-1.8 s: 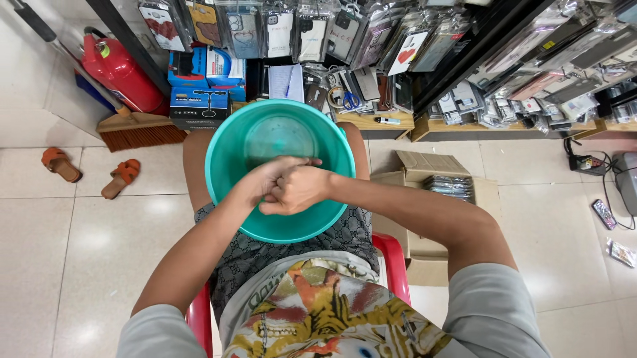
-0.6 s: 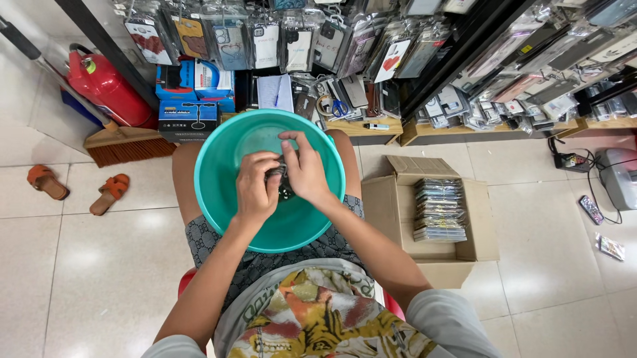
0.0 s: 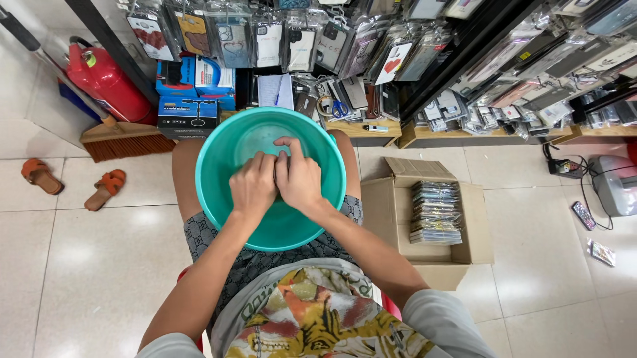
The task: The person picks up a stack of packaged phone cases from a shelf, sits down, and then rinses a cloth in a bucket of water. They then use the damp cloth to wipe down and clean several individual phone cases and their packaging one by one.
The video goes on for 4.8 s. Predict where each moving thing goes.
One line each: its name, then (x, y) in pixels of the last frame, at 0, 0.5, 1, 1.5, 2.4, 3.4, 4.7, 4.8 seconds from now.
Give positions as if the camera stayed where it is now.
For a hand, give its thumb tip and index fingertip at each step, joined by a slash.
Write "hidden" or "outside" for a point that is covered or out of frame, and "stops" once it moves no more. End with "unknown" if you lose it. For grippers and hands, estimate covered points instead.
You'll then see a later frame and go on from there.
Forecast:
gray cloth: (278, 174) (280, 158) (281, 162) (282, 166) (275, 179) (275, 169) (397, 156) (404, 164)
left hand: (272, 162)/(278, 156) (276, 173)/(275, 175) (297, 190)/(287, 188) (298, 185)/(297, 163) (234, 147)/(244, 153) (265, 164)/(279, 164) (221, 155)/(214, 151) (222, 152)/(211, 143)
right hand: (284, 155)/(277, 146) (274, 156)/(274, 158) (278, 180)/(288, 177) (280, 156)/(273, 146) (277, 188)/(282, 169) (274, 180)/(281, 157) (412, 155)/(425, 151) (419, 161)/(430, 158)

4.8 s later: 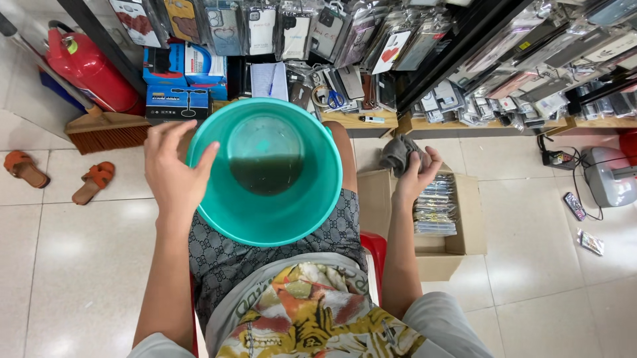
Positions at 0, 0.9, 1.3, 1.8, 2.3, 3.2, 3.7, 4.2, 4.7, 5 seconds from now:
teal plastic bucket: (265, 172) (264, 170) (250, 131) (92, 86) (43, 183) (100, 189) (95, 186) stops
gray cloth: (400, 155) (396, 162) (402, 164) (401, 166) (395, 166) (409, 174) (396, 155) (289, 99) (281, 106) (279, 122)
left hand: (212, 144)/(200, 134) (209, 128)/(208, 143) (176, 93)/(175, 106) outside outside (106, 232)/(95, 239) (87, 230)/(67, 251) (224, 84)/(222, 82) (265, 92)/(274, 98) (260, 107)/(270, 114)
right hand: (415, 152)/(427, 149) (411, 162)/(416, 161) (417, 167)/(421, 165) (419, 167)/(422, 166) (411, 167)/(415, 166) (426, 174)/(425, 174) (412, 151)/(405, 145) (307, 95)/(304, 92) (294, 97)/(290, 96) (292, 112)/(288, 110)

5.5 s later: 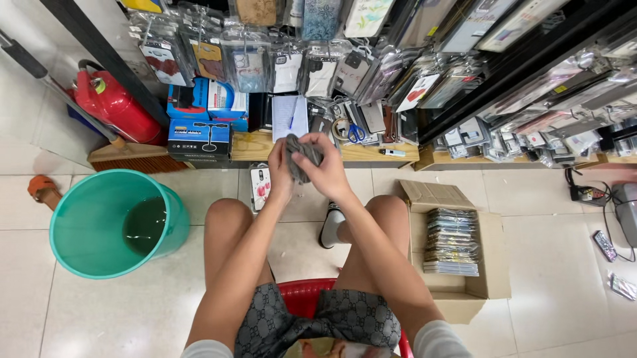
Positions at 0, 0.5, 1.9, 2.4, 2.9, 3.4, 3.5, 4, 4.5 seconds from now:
gray cloth: (302, 157) (303, 129) (307, 137) (300, 151) (302, 134) (293, 148) (296, 153) (317, 179) (323, 170)
left hand: (287, 144)/(297, 147) (283, 115)/(296, 120) (290, 119)/(296, 126) (292, 120)/(295, 135) (300, 126)/(296, 119) (291, 123)/(290, 117) (296, 129)/(294, 121) (300, 152)/(293, 128) (312, 168)/(302, 178)
right hand: (294, 155)/(301, 141) (312, 120)/(312, 113) (329, 119)/(324, 112) (311, 130)/(317, 115) (324, 137)/(337, 121) (304, 156)/(308, 140) (301, 172)/(309, 158) (325, 179)/(333, 180) (358, 169)/(346, 132)

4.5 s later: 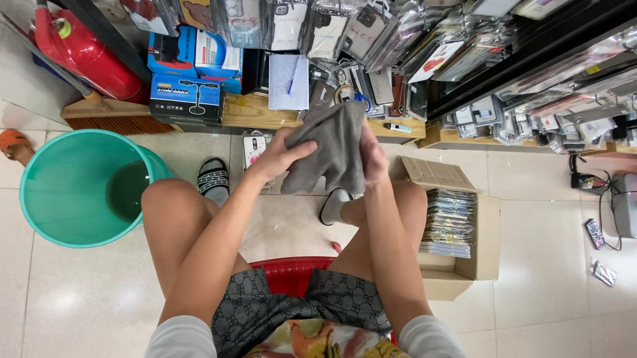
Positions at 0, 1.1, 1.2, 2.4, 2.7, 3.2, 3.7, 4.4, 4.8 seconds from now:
gray cloth: (326, 149) (314, 121) (312, 117) (304, 102) (306, 110) (307, 113) (306, 115) (300, 128) (303, 127)
left hand: (314, 145)/(303, 156) (289, 115)/(287, 118) (284, 113)/(281, 119) (236, 81)/(240, 86) (237, 80)/(224, 108) (303, 128)/(304, 106) (298, 132)/(298, 134) (295, 111)/(299, 107) (282, 111)/(288, 101)
right hand: (366, 151)/(356, 106) (356, 105)/(355, 111) (361, 103)/(360, 114) (388, 105)/(387, 126) (374, 102)/(371, 98) (315, 121)/(313, 108) (296, 134)/(302, 130) (337, 109)/(352, 94) (331, 109)/(327, 112)

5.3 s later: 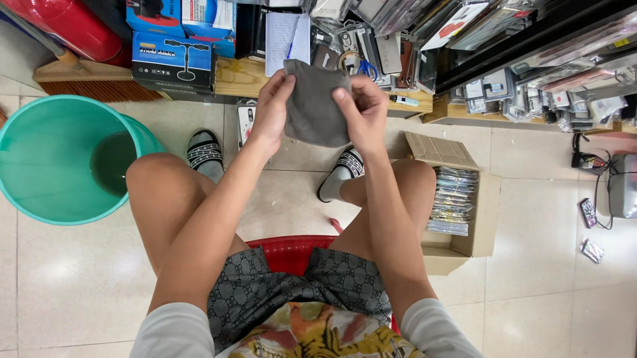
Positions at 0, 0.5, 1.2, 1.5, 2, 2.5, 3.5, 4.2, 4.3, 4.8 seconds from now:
gray cloth: (317, 103) (308, 86) (358, 110) (357, 98) (373, 81) (389, 78) (381, 80) (386, 72) (386, 65) (347, 71)
packaged white phone case with pink pattern: (247, 127) (247, 127) (247, 127) (247, 127) (247, 127) (247, 127) (254, 135) (248, 123) (257, 115) (290, 71)
left hand: (292, 78)/(298, 78) (305, 86)/(307, 87) (344, 153)/(345, 126) (337, 131)/(340, 126) (564, 328)/(529, 344) (318, 104)/(313, 126) (251, 135)/(232, 136) (250, 135)/(240, 131) (261, 127)/(252, 123) (290, 86)/(281, 60)
right hand: (337, 94)/(341, 94) (329, 97)/(305, 97) (376, 104)/(360, 93) (384, 104)/(361, 91) (417, 83)/(382, 57) (432, 91)/(402, 63) (427, 99)/(392, 74) (439, 91)/(397, 62) (441, 87)/(394, 56) (375, 89)/(352, 68)

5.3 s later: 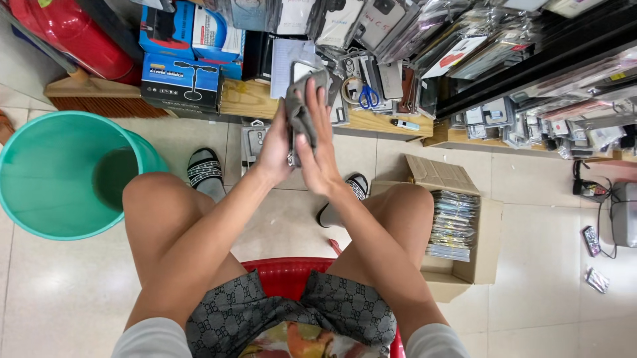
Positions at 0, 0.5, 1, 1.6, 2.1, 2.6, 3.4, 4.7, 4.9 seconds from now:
gray cloth: (308, 107) (365, 97) (296, 122) (365, 94) (350, 108) (293, 123) (367, 91) (357, 107) (348, 101)
packaged white phone case with pink pattern: (302, 104) (320, 123) (297, 89) (329, 134) (303, 100) (294, 92) (303, 108) (307, 114) (314, 115)
left hand: (276, 104)/(303, 96) (309, 108)/(320, 91) (277, 85)/(288, 67) (314, 126)/(320, 99) (294, 97)/(271, 63) (267, 90)/(285, 72) (287, 84)/(319, 87) (301, 98)/(314, 71) (311, 102)/(319, 81)
right hand: (299, 139)/(296, 96) (381, 96)/(364, 88) (291, 155)/(283, 113) (384, 94)/(363, 91) (325, 113)/(336, 95) (285, 149)/(289, 117) (366, 108)/(375, 83) (408, 105)/(370, 84) (388, 104)/(350, 86)

